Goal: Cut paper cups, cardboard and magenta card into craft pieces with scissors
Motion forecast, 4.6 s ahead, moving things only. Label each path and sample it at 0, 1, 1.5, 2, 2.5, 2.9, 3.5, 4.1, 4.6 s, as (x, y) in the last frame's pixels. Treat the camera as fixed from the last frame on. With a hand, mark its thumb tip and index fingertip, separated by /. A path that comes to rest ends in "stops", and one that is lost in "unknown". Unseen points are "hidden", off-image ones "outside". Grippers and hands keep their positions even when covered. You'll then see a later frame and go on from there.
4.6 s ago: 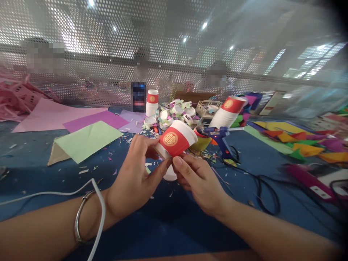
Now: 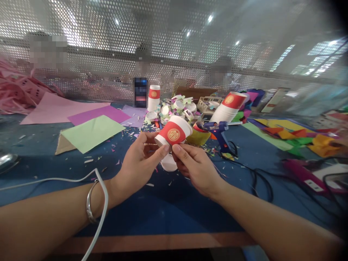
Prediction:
left hand: (169, 145)/(162, 138) (169, 144)/(163, 134) (168, 143)/(162, 134) (168, 144)/(161, 135) (168, 144)/(160, 135) (169, 147)/(161, 135) (170, 149)/(162, 131) (168, 148)/(158, 134) (169, 149)/(158, 135)

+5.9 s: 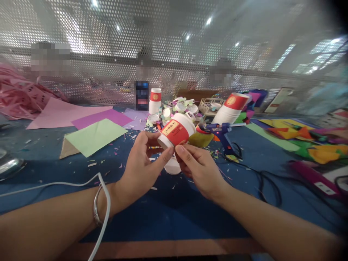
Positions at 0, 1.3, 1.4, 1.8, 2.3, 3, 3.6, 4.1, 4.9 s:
red and white paper cup: (176, 132) (176, 136) (175, 136) (168, 133) (177, 151) (163, 135) (156, 133) (160, 143) (163, 150)
red and white paper cup: hidden hidden hidden (184, 134) (184, 134) (184, 134) (181, 135) (183, 128) (170, 138)
white paper cup base: hidden hidden hidden (149, 135) (154, 163) (149, 171) stops
small metal scissors: hidden hidden (177, 151) (177, 139) (188, 134) (180, 146) (183, 137) (198, 132) (187, 138)
left hand: (173, 149)/(161, 140) (174, 151)/(163, 141) (172, 150)/(162, 139) (153, 139)/(149, 127) (155, 163)/(155, 161) (153, 135)/(152, 128) (152, 137)/(152, 133) (159, 148)/(166, 142) (171, 154)/(165, 125)
right hand: (177, 146)/(182, 164) (178, 144)/(183, 161) (180, 141)/(184, 159) (183, 140)/(184, 156) (193, 135)/(192, 149) (184, 142)/(186, 155) (179, 142)/(183, 138) (189, 136)/(191, 135) (179, 143)/(180, 141)

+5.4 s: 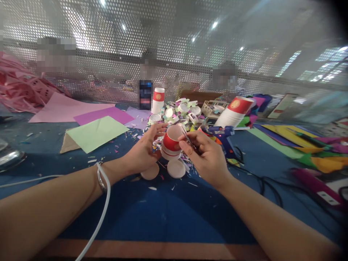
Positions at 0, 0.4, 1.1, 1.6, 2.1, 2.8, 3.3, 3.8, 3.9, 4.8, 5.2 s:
red and white paper cup: (173, 140) (172, 144) (206, 123) (237, 105) stops
white paper cup base: (176, 169) (176, 169) (176, 169) (176, 169) (176, 169) (176, 169) (170, 144) (167, 139) (170, 140) (171, 152) (170, 151)
small metal scissors: (189, 140) (186, 147) (236, 109) (266, 87) (226, 114) (212, 126) (189, 141) (186, 138) (187, 137) (181, 144) (179, 144)
left hand: (163, 154)/(172, 127) (154, 150)/(164, 131) (153, 143)/(159, 129) (155, 144)/(161, 131) (151, 142)/(157, 135) (172, 160)/(165, 161) (159, 142)/(158, 146) (165, 144)/(161, 133) (172, 148)/(168, 137) (171, 165)/(170, 163) (175, 161)/(172, 152)

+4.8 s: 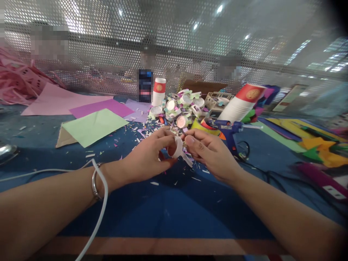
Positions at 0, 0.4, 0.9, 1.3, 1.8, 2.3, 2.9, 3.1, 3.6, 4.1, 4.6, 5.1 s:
white paper cup base: (175, 146) (174, 144) (168, 134) (169, 136) (169, 137) (168, 136) (171, 139) (171, 140) (172, 141) (171, 140) (169, 134) (173, 145)
small metal scissors: (185, 138) (183, 137) (182, 144) (180, 144) (182, 145) (179, 147) (183, 144) stops
left hand: (174, 159)/(173, 158) (178, 155)/(175, 146) (169, 146)/(173, 125) (166, 147)/(177, 127) (170, 148)/(181, 127) (171, 146)/(175, 126) (168, 148)/(181, 131) (167, 148)/(183, 132) (168, 146)/(185, 134) (169, 148)/(184, 132) (168, 143)/(188, 137) (176, 156)/(182, 135)
right hand: (186, 137)/(182, 143) (184, 138)/(181, 145) (182, 144)/(183, 149) (179, 147)/(184, 155) (181, 148)/(186, 157) (180, 150)/(185, 158) (185, 144)/(190, 155) (184, 144)/(189, 155) (186, 147)/(191, 158) (186, 144)/(191, 155) (187, 147)/(193, 160) (186, 146)/(192, 157)

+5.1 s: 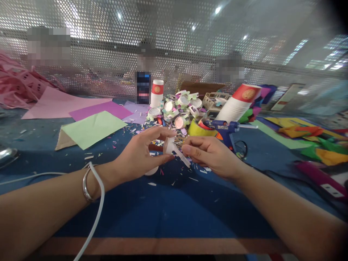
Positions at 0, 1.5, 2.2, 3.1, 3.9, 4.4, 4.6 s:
white paper cup base: (170, 146) (168, 158) (165, 160) (165, 163) (165, 165) stops
left hand: (172, 156)/(178, 136) (177, 158)/(167, 170) (178, 159)/(173, 164) (182, 160)/(173, 168) (179, 164)/(170, 170) (180, 166)/(171, 172) (179, 165)/(173, 172)
right hand: (182, 147)/(189, 157) (176, 153)/(178, 154) (172, 157)/(179, 159) (175, 158)/(179, 161) (174, 157)/(177, 161) (173, 158)/(177, 160) (174, 156)/(176, 158)

